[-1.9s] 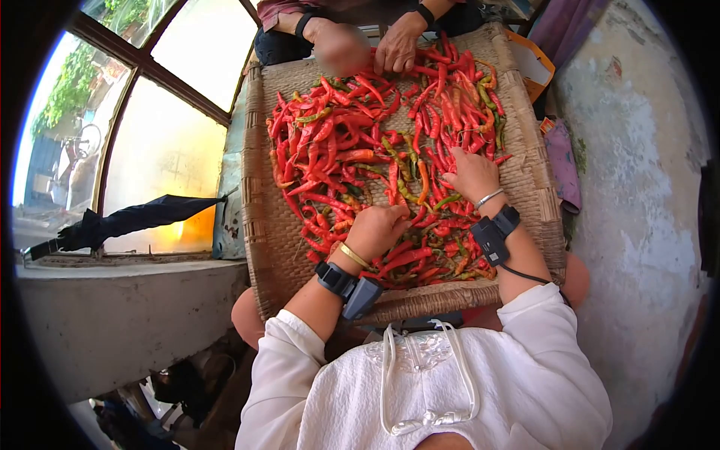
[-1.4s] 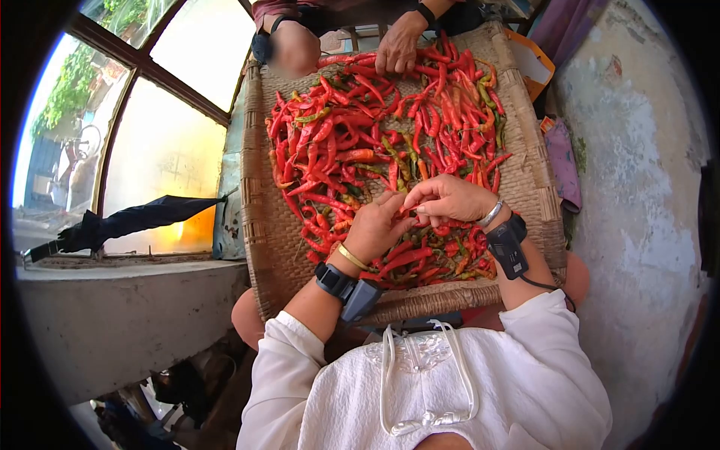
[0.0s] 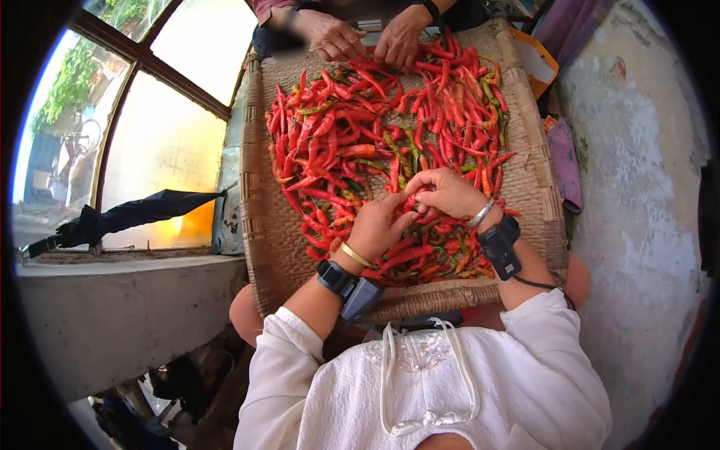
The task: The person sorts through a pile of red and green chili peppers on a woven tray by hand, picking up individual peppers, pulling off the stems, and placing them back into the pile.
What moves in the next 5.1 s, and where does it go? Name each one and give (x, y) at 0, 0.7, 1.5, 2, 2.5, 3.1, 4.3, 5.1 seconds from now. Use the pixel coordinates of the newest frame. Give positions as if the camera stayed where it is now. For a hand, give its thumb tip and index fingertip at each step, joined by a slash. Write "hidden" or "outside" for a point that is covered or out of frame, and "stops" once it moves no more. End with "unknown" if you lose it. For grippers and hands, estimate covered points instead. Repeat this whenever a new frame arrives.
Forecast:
long green chili pepper: (450, 205) (450, 205) (450, 205) (450, 205) (440, 196) (447, 133) (441, 137) (441, 137)
left hand: (413, 216)/(406, 200) (413, 224)/(408, 218) (420, 218)/(415, 207) (416, 230)/(415, 219) (417, 234)/(415, 223) (419, 237)/(421, 228) (427, 262)/(433, 252) (430, 229)/(429, 229)
right hand: (418, 194)/(411, 192) (461, 180)/(461, 177) (431, 156)/(428, 154) (464, 199)/(464, 200) (459, 194)/(462, 188) (454, 146)/(446, 150) (463, 188)/(473, 184) (419, 214)/(420, 217)

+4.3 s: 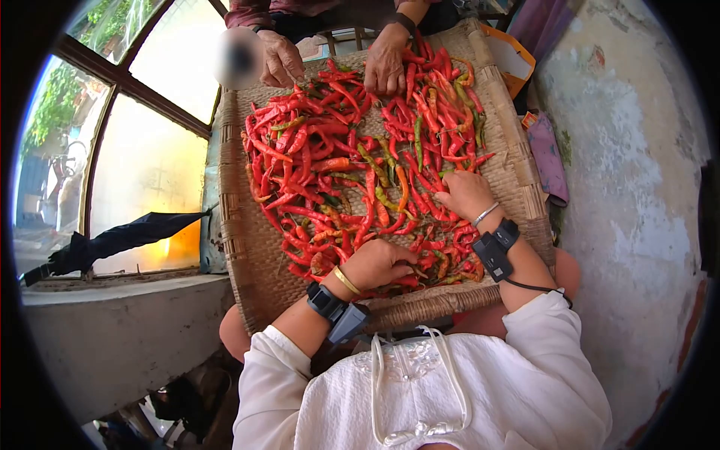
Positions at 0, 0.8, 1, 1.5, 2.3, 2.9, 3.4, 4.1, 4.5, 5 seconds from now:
plump orange-red chili pepper: hidden (388, 212) (403, 221) hidden hidden hidden hidden hidden hidden hidden
long red chili pepper: hidden (402, 185) (402, 185) (402, 185) (394, 209) hidden hidden hidden hidden hidden
plump red chili pepper: hidden hidden hidden hidden hidden hidden hidden hidden (415, 201) (403, 227)
left hand: (408, 272)/(414, 262) (408, 239)/(408, 239) (412, 257)/(409, 256) (402, 248)/(402, 237) (404, 244)/(400, 241) (405, 260)/(407, 247) (413, 260)/(415, 252) (408, 262)/(408, 256) (404, 244)/(404, 233) (395, 240)/(387, 232)
right hand: (441, 194)/(451, 189) (396, 225)/(397, 228) (400, 218)/(401, 223) (415, 185)/(409, 160) (400, 219)/(402, 222) (429, 206)/(439, 199) (412, 226)/(413, 228) (413, 209)/(426, 198) (424, 208)/(429, 206) (410, 233)/(403, 229)

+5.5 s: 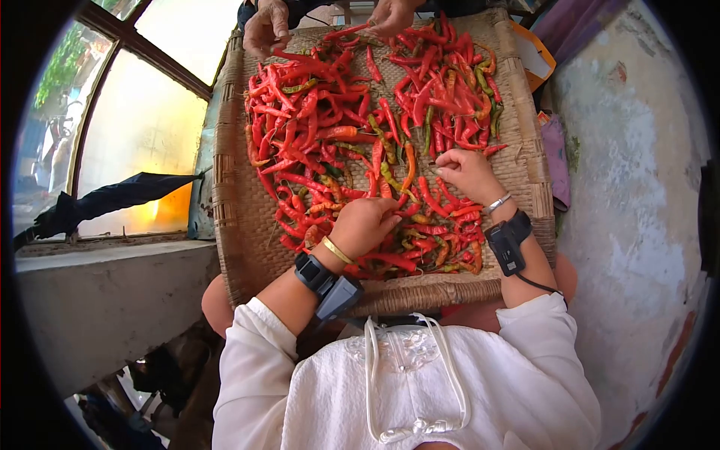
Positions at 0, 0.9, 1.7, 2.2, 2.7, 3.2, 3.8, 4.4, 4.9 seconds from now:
handful of red chili peppers: hidden hidden hidden (283, 113) (283, 113) (297, 106) (336, 134) (350, 172) hidden
long red chili pepper: hidden hidden hidden hidden hidden hidden hidden (381, 191) (423, 110)
left hand: (396, 219)/(393, 202) (393, 221)/(389, 212) (370, 197)/(358, 189) (374, 195)/(369, 190) (352, 177)/(339, 165) (321, 117)/(267, 89) (345, 166)/(350, 138) (373, 221)/(372, 187) (372, 212)/(368, 200)
right hand: (437, 171)/(437, 157) (423, 203)/(425, 198) (446, 114)/(432, 107) (381, 192)/(384, 195) (398, 188)/(406, 190) (397, 195)/(400, 181) (398, 184)/(404, 173) (389, 197)/(391, 194) (466, 106)/(452, 101)

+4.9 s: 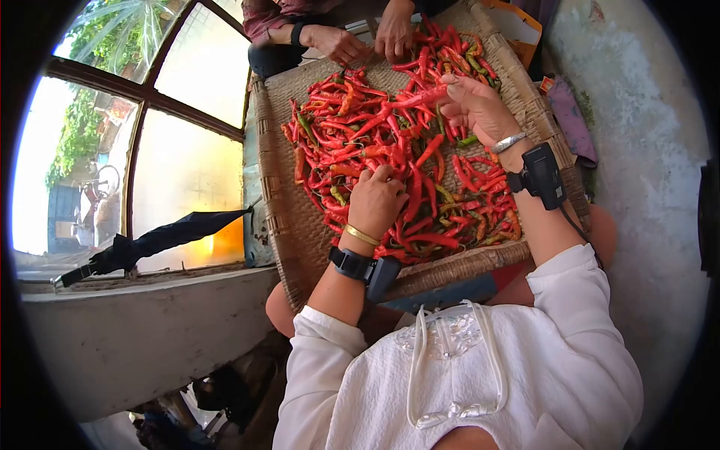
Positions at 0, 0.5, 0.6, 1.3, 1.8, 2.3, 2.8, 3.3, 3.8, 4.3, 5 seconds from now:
small red chili pepper: hidden (430, 159) (436, 139) hidden hidden hidden hidden hidden hidden hidden hidden
short red chili pepper: hidden hidden hidden hidden (421, 138) (420, 120) (413, 129) stops
long red chili pepper: hidden hidden hidden hidden hidden hidden (406, 158) (416, 168) hidden hidden hidden
left hand: (405, 198)/(399, 188) (415, 197)/(411, 191) (415, 198)/(411, 190) (426, 207)/(422, 197) (426, 194)/(422, 186) (384, 167)/(378, 161) (390, 188)/(383, 166) (393, 187)/(389, 178) (398, 182)/(394, 177) (393, 180)/(389, 175) (401, 187)/(395, 173)
right hand: (452, 85)/(442, 85) (440, 153)/(437, 148) (451, 139)/(451, 133) (429, 125)/(425, 120) (431, 139)/(427, 137) (443, 105)/(429, 104) (407, 177)/(420, 175) (415, 169)/(421, 173) (432, 116)/(423, 112) (435, 130)/(433, 133) (397, 175)/(395, 169)

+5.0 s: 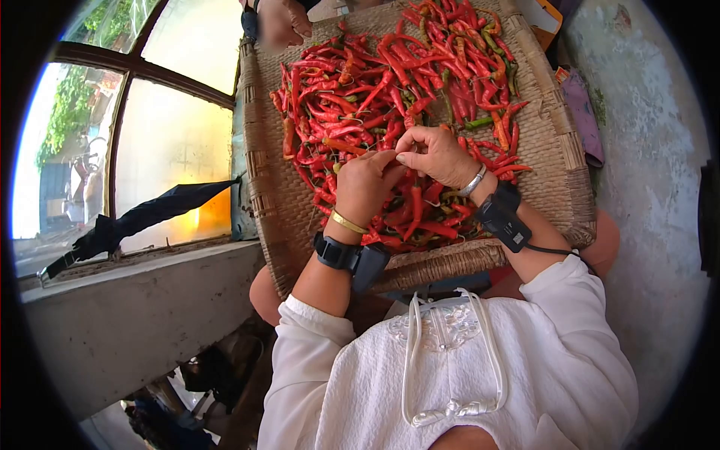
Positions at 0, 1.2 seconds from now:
right hand: (399, 157)/(396, 150) (423, 143)/(410, 131)

